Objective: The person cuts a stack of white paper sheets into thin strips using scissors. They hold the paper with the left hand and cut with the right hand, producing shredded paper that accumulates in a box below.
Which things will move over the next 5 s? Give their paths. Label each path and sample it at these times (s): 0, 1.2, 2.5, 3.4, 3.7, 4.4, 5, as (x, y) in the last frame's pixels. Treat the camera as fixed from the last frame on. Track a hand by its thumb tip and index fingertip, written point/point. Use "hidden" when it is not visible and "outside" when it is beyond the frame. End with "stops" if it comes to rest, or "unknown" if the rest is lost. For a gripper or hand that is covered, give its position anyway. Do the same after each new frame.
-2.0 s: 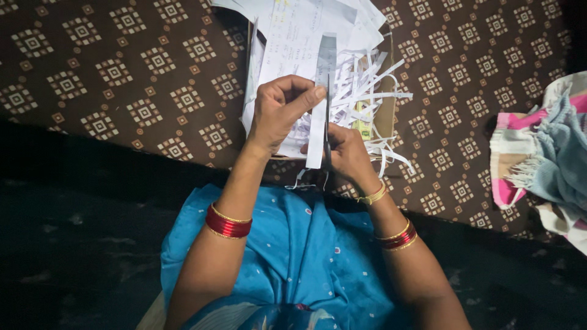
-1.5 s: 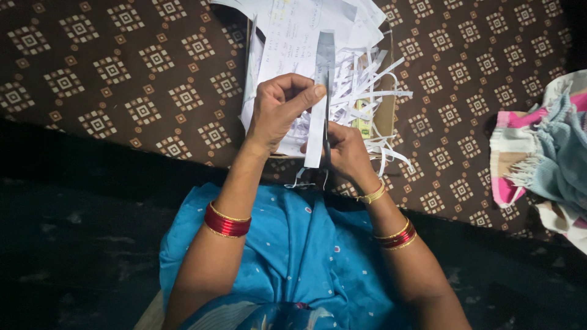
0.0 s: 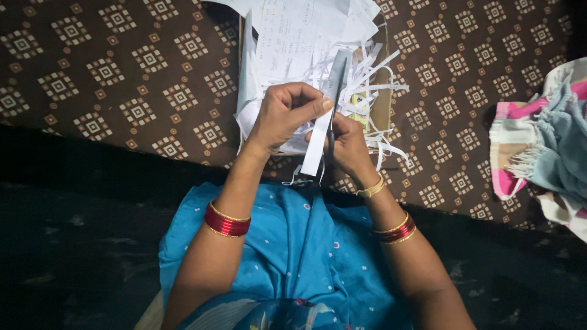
black-handled scissors: (332, 124) (331, 119) (333, 113) (327, 113) (336, 109) (345, 104) (340, 107)
long white paper strip: (326, 112) (323, 119) (320, 118) (307, 98) (313, 114) (317, 121) (313, 120)
left hand: (326, 104)/(326, 105) (325, 108)/(325, 109) (322, 110)/(322, 112) (309, 89)/(307, 92) (318, 101)/(317, 105) (319, 113)/(319, 115) (317, 112)/(316, 115)
right hand: (309, 137)/(313, 127) (307, 137)/(314, 126) (313, 129)/(316, 118) (308, 139)/(314, 134) (318, 133)/(318, 133) (329, 124)/(326, 129) (322, 125)/(322, 129)

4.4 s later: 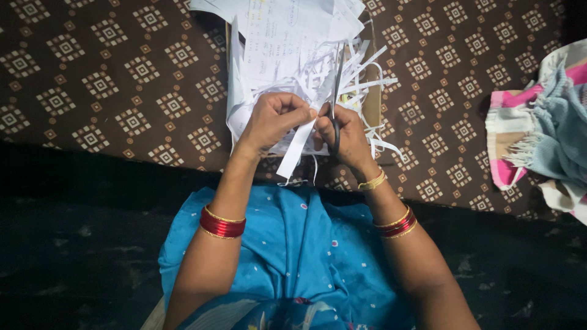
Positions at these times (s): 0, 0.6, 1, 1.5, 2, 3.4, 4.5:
black-handled scissors: (334, 103) (330, 105) (331, 105) (336, 101) (331, 103) (329, 102) (387, 86)
long white paper strip: (308, 121) (304, 120) (304, 122) (293, 114) (294, 113) (296, 116) (321, 130)
left hand: (310, 113)/(311, 115) (307, 112)/(307, 115) (306, 113)/(306, 115) (301, 102)/(295, 106) (301, 105)/(298, 109) (303, 107)/(296, 110) (322, 133)/(318, 132)
right hand: (319, 123)/(319, 129) (312, 125)/(314, 129) (311, 123)/(314, 127) (321, 117)/(319, 127) (316, 125)/(314, 132) (311, 123)/(313, 128) (348, 89)/(354, 87)

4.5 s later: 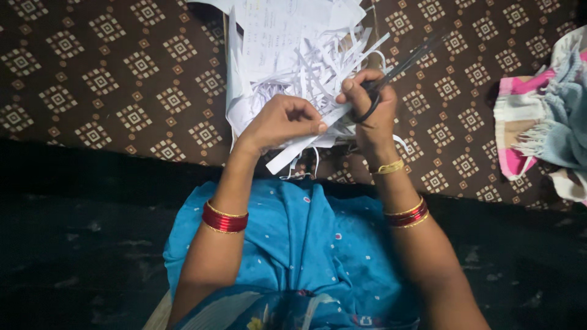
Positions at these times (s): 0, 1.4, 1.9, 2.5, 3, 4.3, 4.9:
black-handled scissors: (387, 79) (436, 80) (337, 107) (308, 128) (308, 122) stops
long white paper strip: (321, 126) (341, 106) (270, 16) (277, 12) (286, 20) (294, 27) (292, 17)
left hand: (322, 128)/(318, 128) (306, 132)/(306, 127) (285, 79)/(286, 68) (288, 83)/(287, 71) (292, 85)/(291, 75) (297, 89)/(297, 80) (299, 89)/(299, 83)
right hand: (347, 83)/(354, 81) (392, 69)/(405, 71) (313, 118)/(317, 120) (290, 145)/(300, 141) (289, 140)/(298, 139) (290, 136)/(301, 136) (291, 132)/(300, 136)

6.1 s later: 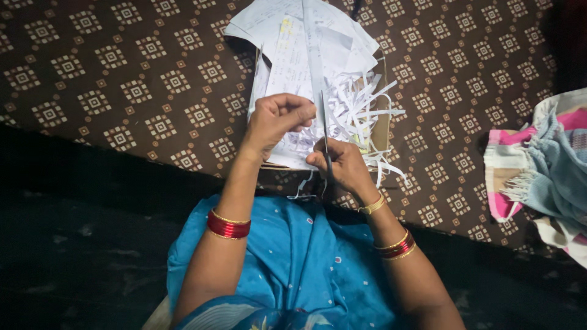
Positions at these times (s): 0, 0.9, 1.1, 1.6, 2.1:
long white paper strip: (314, 57) (317, 62) (313, 63) (322, 75) (316, 76)

